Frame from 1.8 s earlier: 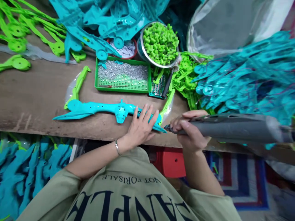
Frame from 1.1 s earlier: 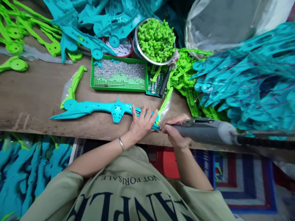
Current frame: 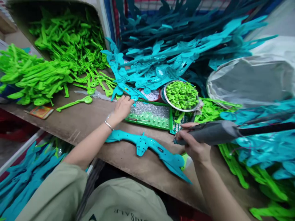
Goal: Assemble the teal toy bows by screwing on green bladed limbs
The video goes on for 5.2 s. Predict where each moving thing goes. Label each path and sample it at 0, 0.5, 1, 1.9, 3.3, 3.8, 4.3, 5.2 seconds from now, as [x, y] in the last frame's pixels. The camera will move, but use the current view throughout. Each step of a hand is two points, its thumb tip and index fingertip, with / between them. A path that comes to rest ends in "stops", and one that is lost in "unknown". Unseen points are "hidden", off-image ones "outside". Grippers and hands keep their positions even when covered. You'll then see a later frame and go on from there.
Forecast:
gray electric screwdriver: [210, 133] [207, 117] [194, 113] [237, 138] [223, 155] [204, 147] [193, 135] [189, 111]
small teal cover piece: [135, 102] [135, 101] [149, 129] hidden hidden hidden hidden hidden
left hand: [130, 103]/[133, 105] [132, 102]/[136, 101] [146, 129]/[151, 130] [161, 146]/[162, 150] [158, 157]/[164, 151] stops
right hand: [180, 130]/[182, 126] [178, 115]/[182, 113] [172, 110]/[175, 110] [195, 129]/[199, 125] [181, 144]/[185, 139] [169, 141]/[173, 138] [165, 138]/[168, 132] [170, 109]/[173, 108]

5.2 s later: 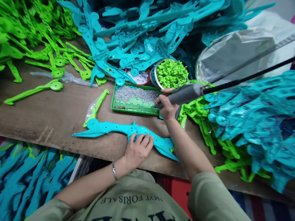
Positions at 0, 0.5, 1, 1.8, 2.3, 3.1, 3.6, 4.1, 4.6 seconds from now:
gray electric screwdriver: [181, 96] [215, 146] [192, 134] [187, 100] [217, 108] [216, 152] [239, 130] [182, 96] [177, 95]
left hand: [148, 143]/[153, 138] [152, 143]/[153, 139] [150, 143]/[153, 138] [151, 142]/[153, 138] [151, 143]/[153, 138] [151, 144]/[154, 138] [147, 139]/[147, 124] [145, 137]/[145, 122] [132, 147]/[127, 130]
right hand: [161, 94]/[163, 93] [174, 139]/[178, 133] [163, 138]/[164, 133] [164, 98]/[168, 97] [180, 105]/[184, 102] [178, 144]/[182, 144] [192, 127]/[192, 120] [160, 95]/[162, 94] [157, 95]/[160, 93]

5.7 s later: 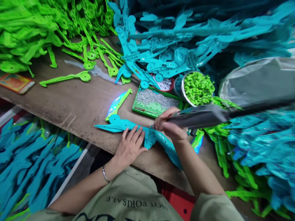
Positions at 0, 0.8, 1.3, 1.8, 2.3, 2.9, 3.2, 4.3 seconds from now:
gray electric screwdriver: [194, 118] [189, 98] [209, 159] [197, 121] [189, 98] [203, 106] [179, 121] [185, 109]
left hand: [147, 147]/[145, 132] [146, 147]/[145, 132] [147, 147]/[146, 132] [146, 146]/[146, 132] [145, 147]/[149, 136] stops
right hand: [162, 122]/[164, 116] [168, 94]/[171, 93] [167, 149]/[170, 143] unknown

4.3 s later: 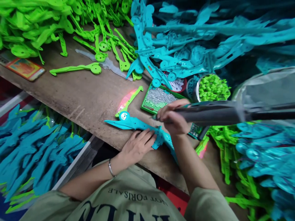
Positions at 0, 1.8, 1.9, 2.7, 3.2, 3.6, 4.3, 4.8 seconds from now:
teal toy bow with green bladed limbs: [159, 136] [153, 137] [154, 137] [158, 136] [158, 136] [159, 136] [145, 129] [159, 135]
gray electric screwdriver: [207, 114] [162, 115] [158, 115] [190, 93] [186, 93] [200, 97] [128, 102] [213, 118]
right hand: [176, 108]/[178, 102] [133, 120]/[138, 121] [129, 123]/[136, 125] [164, 90]/[167, 88] [163, 90]/[165, 89] [162, 95]/[163, 94] [108, 117]/[118, 114] [182, 120]/[187, 108]

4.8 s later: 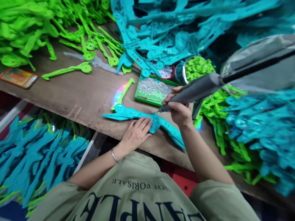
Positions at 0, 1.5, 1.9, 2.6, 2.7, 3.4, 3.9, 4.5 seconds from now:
teal toy bow with green bladed limbs: [155, 122] [146, 123] [148, 124] [147, 133] [150, 137] [151, 136] [151, 130] [150, 127]
left hand: [150, 134]/[153, 121] [189, 151]/[180, 146] [151, 142]/[146, 140] [118, 126]/[122, 125] [121, 130]/[123, 127] [118, 124]/[120, 125] [118, 118]/[120, 119] [115, 119]/[121, 117]
right hand: [170, 100]/[174, 90] [189, 151]/[187, 148] [176, 137]/[169, 133] [120, 119]/[116, 108] [106, 109]/[109, 107] [143, 121]/[138, 116] [159, 135]/[155, 124] [159, 132]/[156, 124]

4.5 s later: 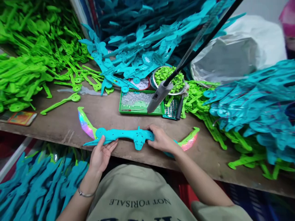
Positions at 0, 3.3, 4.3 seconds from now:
right hand: [149, 141]/[145, 133] [153, 88]/[154, 85] [162, 135]/[160, 135]

